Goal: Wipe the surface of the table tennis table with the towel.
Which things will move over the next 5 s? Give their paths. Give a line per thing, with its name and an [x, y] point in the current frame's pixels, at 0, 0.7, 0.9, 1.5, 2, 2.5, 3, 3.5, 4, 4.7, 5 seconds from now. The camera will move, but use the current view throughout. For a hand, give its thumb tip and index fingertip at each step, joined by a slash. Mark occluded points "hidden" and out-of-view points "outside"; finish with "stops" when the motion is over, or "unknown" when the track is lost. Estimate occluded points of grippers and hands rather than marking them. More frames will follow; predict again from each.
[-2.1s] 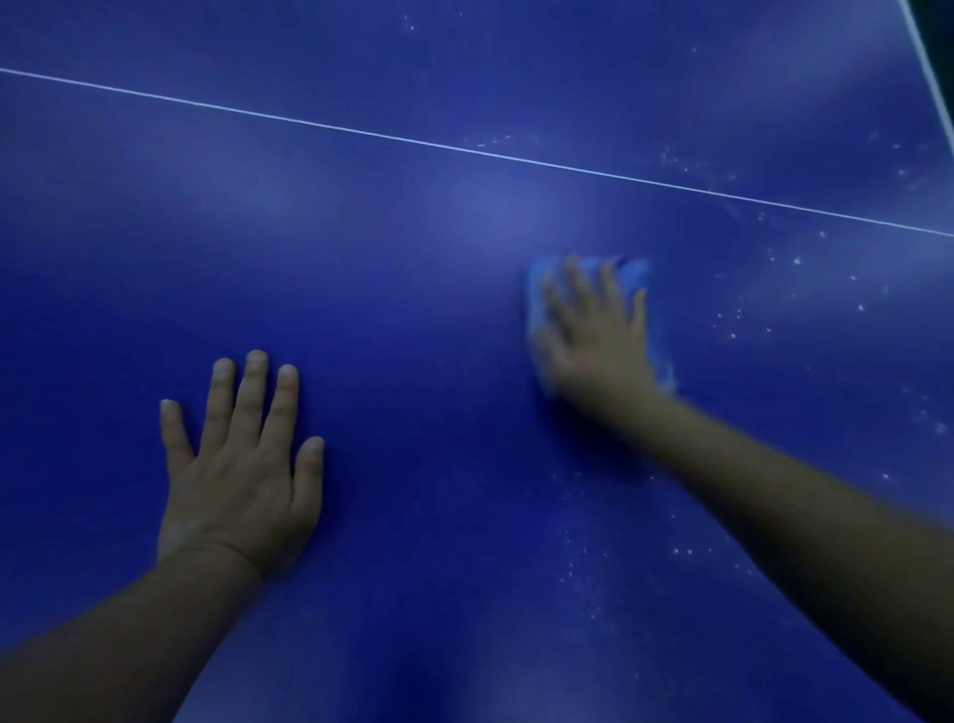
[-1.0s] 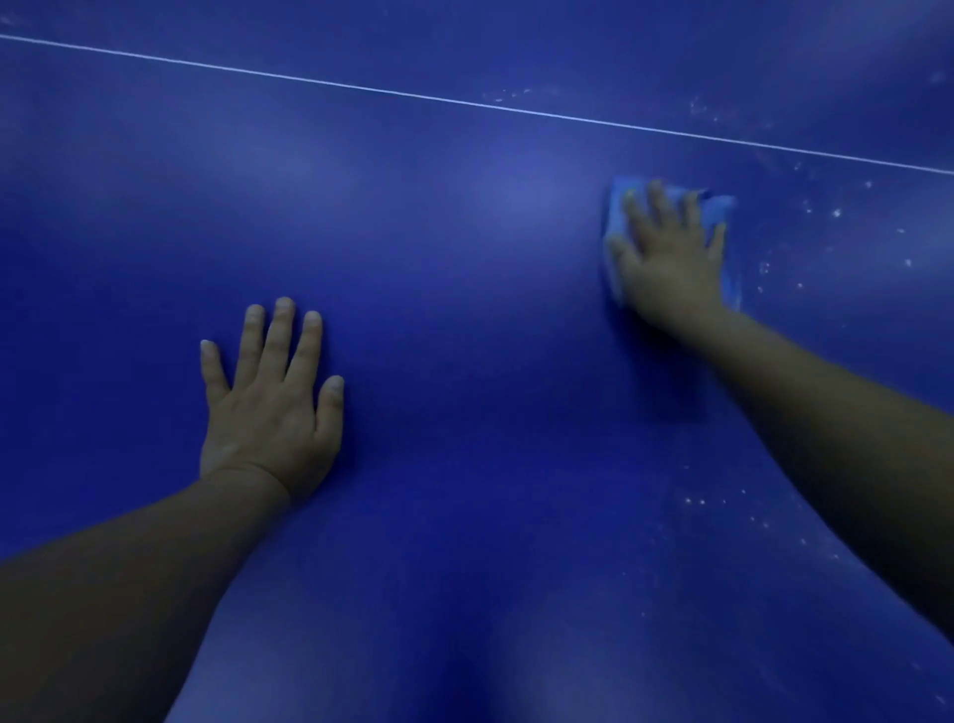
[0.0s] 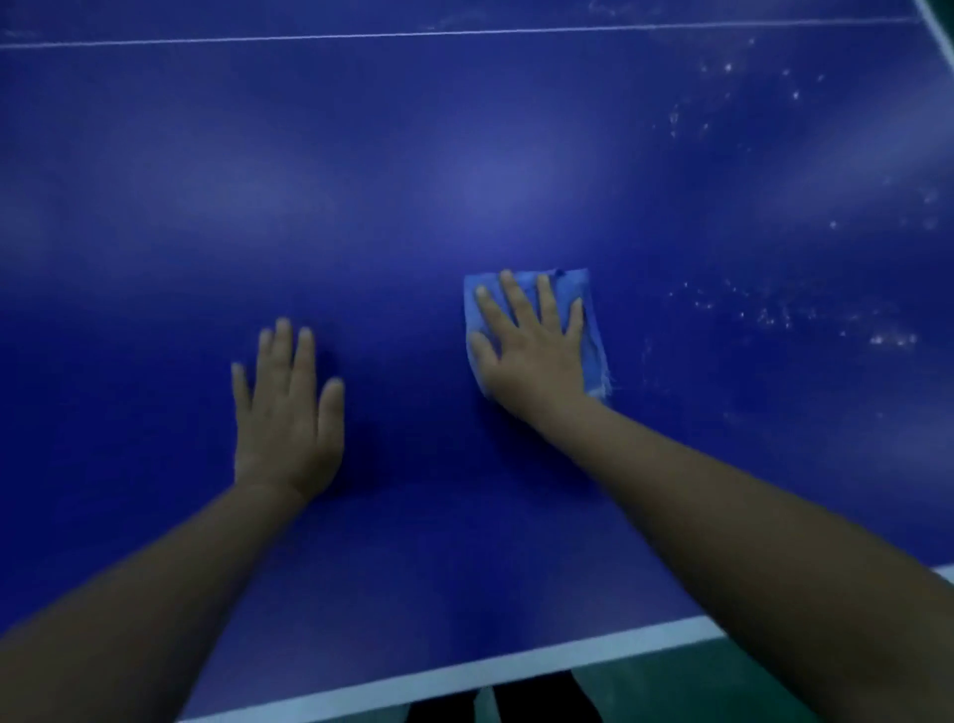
folded blue towel: [534, 334] [554, 431] [692, 496] [659, 551] [535, 588] [569, 506] [794, 456] [624, 563] [529, 585] [719, 527] [906, 494]
left hand: [332, 379]/[297, 334] [332, 483]/[308, 425] [330, 483]/[305, 424] [328, 486]/[303, 427] [326, 482]/[303, 424] [329, 479]/[305, 421] [329, 484]/[305, 426] [325, 484]/[301, 425] [330, 478]/[303, 422] [566, 585]/[516, 522] [679, 556]/[628, 496]
right hand: [478, 333]/[486, 285] [504, 431]/[509, 381] [635, 485]/[644, 431] [599, 549]/[603, 489] [475, 624]/[467, 563] [516, 481]/[539, 432] [764, 417]/[804, 405] [564, 569]/[567, 506] [471, 623]/[461, 563] [661, 529]/[654, 468] [861, 461]/[880, 423]

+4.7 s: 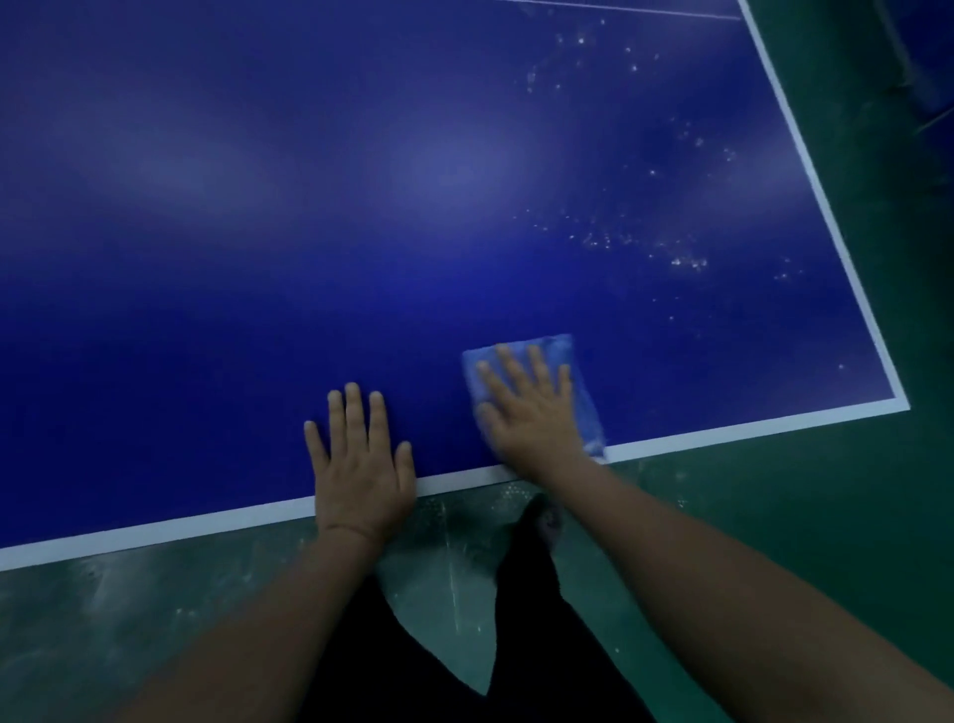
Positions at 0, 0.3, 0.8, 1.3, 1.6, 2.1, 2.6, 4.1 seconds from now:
folded blue towel: [531, 400] [682, 382] [759, 377] [738, 316] [621, 394] [637, 388] [642, 353] [608, 269]
left hand: [400, 442]/[364, 396] [497, 421]/[462, 379] [491, 424]/[463, 380] [489, 424]/[463, 379] [489, 424]/[463, 380] [487, 424]/[460, 381] [488, 422]/[459, 378] [489, 428]/[456, 389]
right hand: [484, 401]/[485, 357] [650, 356]/[670, 329] [729, 351]/[747, 329] [710, 290]/[730, 271] [589, 426]/[567, 389] [605, 423]/[583, 383] [599, 365]/[592, 323] [576, 282]/[561, 253]

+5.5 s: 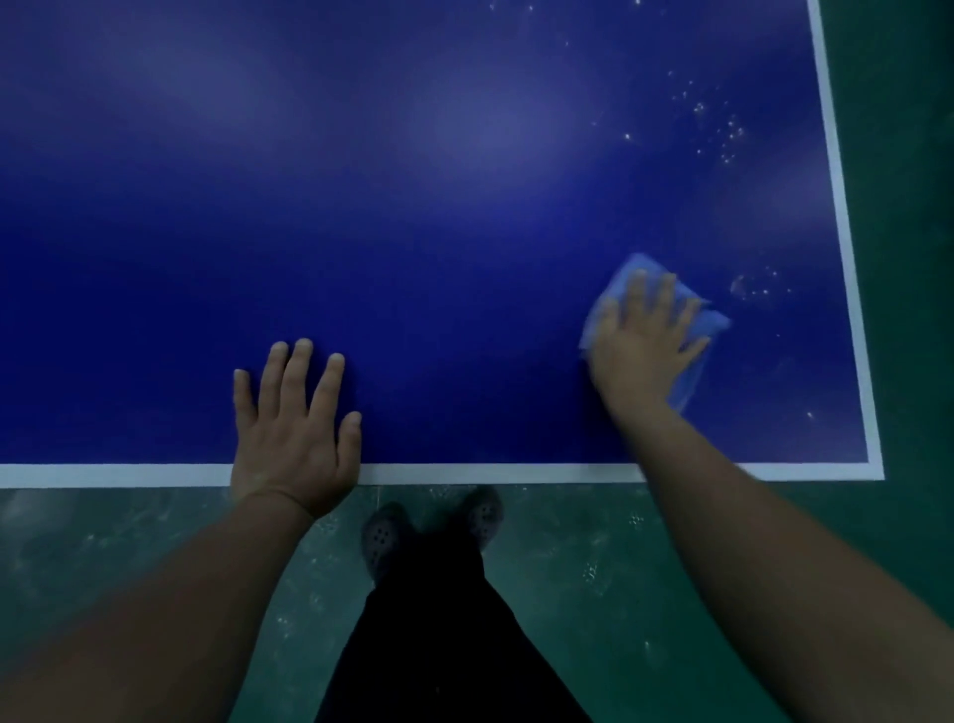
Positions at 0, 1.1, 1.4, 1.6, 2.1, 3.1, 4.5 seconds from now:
folded blue towel: [651, 334] [423, 302] [561, 358] [591, 339] [618, 319] [586, 115] [598, 21]
left hand: [351, 411]/[324, 358] [285, 461]/[231, 406] [287, 460]/[236, 405] [288, 458]/[234, 404] [292, 408]/[270, 357] [320, 91]/[273, 47] [320, 97]/[289, 59]
right hand: [611, 302]/[641, 271] [372, 316]/[363, 272] [517, 370]/[505, 325] [547, 313]/[573, 275] [577, 287]/[607, 260] [549, 86]/[569, 59] [560, 2]/outside

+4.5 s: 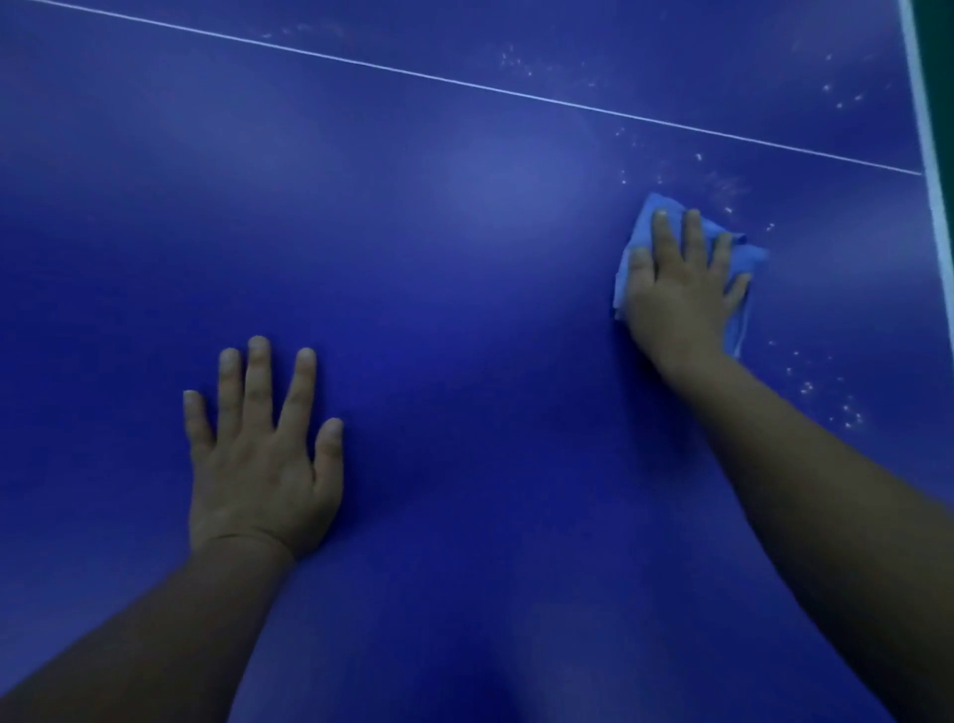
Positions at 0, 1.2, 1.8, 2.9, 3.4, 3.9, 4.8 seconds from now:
folded blue towel: [687, 277] [484, 163] [573, 171] [703, 199] [725, 192] [669, 224] [761, 303]
left hand: [328, 417]/[292, 351] [324, 424]/[295, 361] [325, 426]/[295, 362] [328, 420]/[295, 357] [326, 418]/[293, 357] [328, 419]/[294, 358] [344, 439]/[303, 369]
right hand: [640, 253]/[663, 214] [436, 136]/[445, 95] [525, 143]/[540, 108] [657, 192]/[666, 148] [678, 178]/[691, 136] [614, 220]/[622, 172] [707, 295]/[719, 250]

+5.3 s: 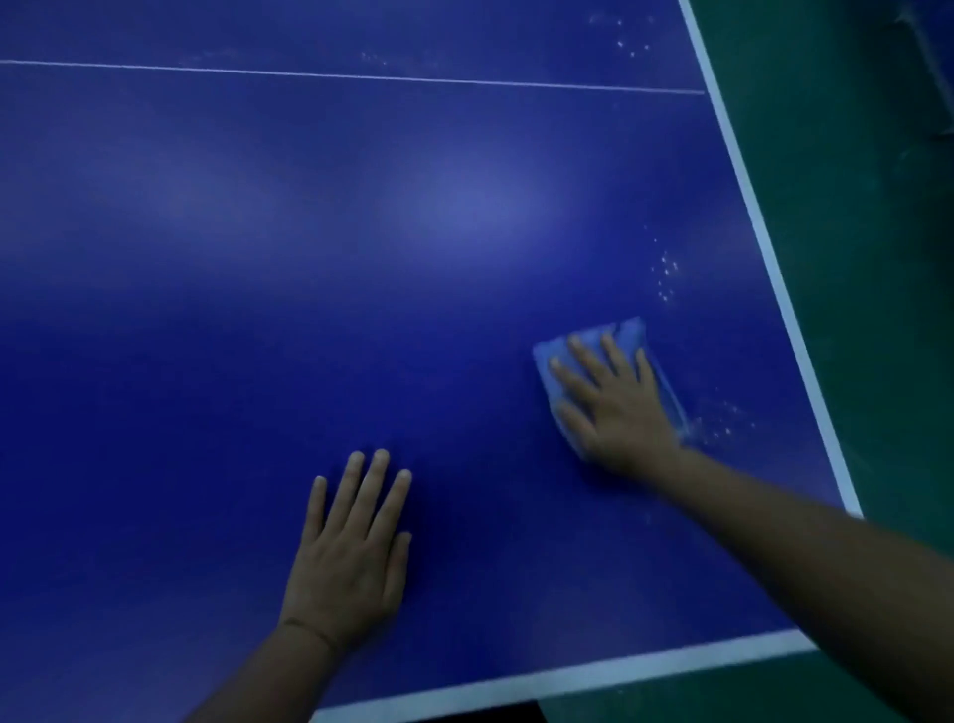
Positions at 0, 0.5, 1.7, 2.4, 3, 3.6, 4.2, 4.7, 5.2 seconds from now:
folded blue towel: [610, 389] [625, 572] [817, 523] [795, 596] [813, 536] [819, 502] [620, 420] [782, 544] [833, 559]
left hand: [403, 530]/[398, 478] [429, 619]/[416, 552] [425, 622]/[401, 552] [609, 617]/[570, 552] [607, 617]/[563, 559] [605, 613]/[557, 557] [600, 614]/[556, 560] stops
right hand: [561, 399]/[555, 353] [570, 585]/[561, 524] [779, 487]/[805, 453] [740, 607]/[734, 544] [764, 539]/[749, 480] [770, 497]/[773, 444] [587, 432]/[573, 386] [731, 553]/[711, 498] [780, 561]/[766, 502]

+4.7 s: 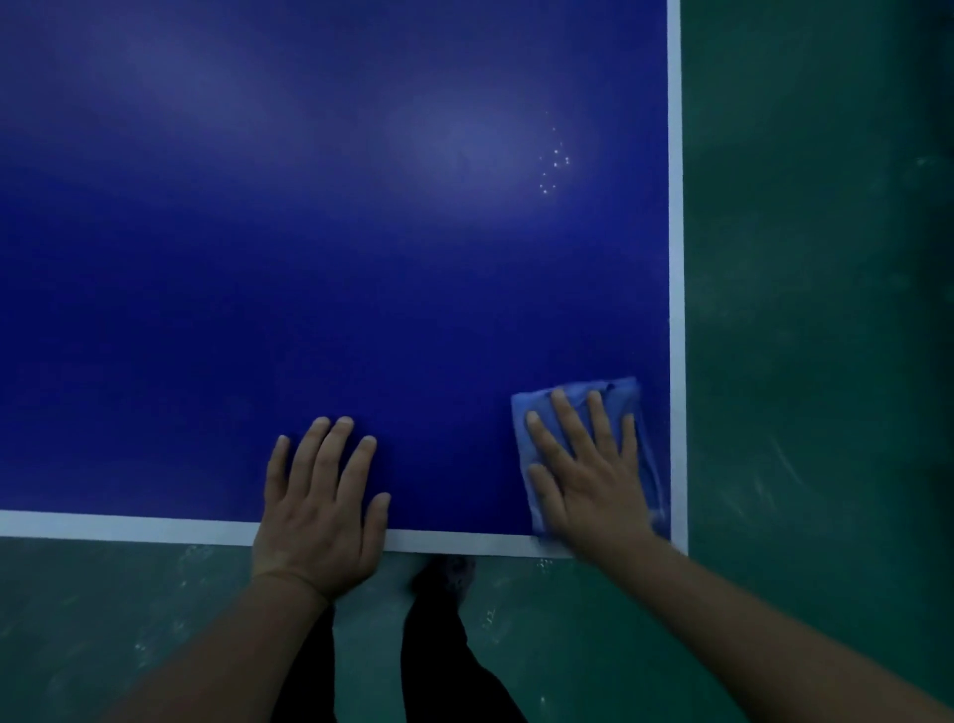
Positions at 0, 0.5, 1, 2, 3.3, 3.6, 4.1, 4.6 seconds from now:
folded blue towel: [587, 459] [632, 482] [635, 341] [607, 293] [330, 243] [515, 370] [340, 403] [274, 400]
left hand: [377, 490]/[353, 439] [379, 488]/[350, 438] [378, 489]/[350, 437] [413, 503]/[344, 505] [460, 503]/[407, 549] [460, 503]/[405, 549] [459, 508]/[401, 553] [457, 512]/[400, 556]
right hand: [536, 460]/[535, 406] [581, 476]/[589, 419] [590, 347]/[584, 299] [571, 314]/[541, 274] [335, 293]/[280, 299] [539, 406]/[502, 435] [361, 452]/[300, 471] [282, 459]/[219, 469]

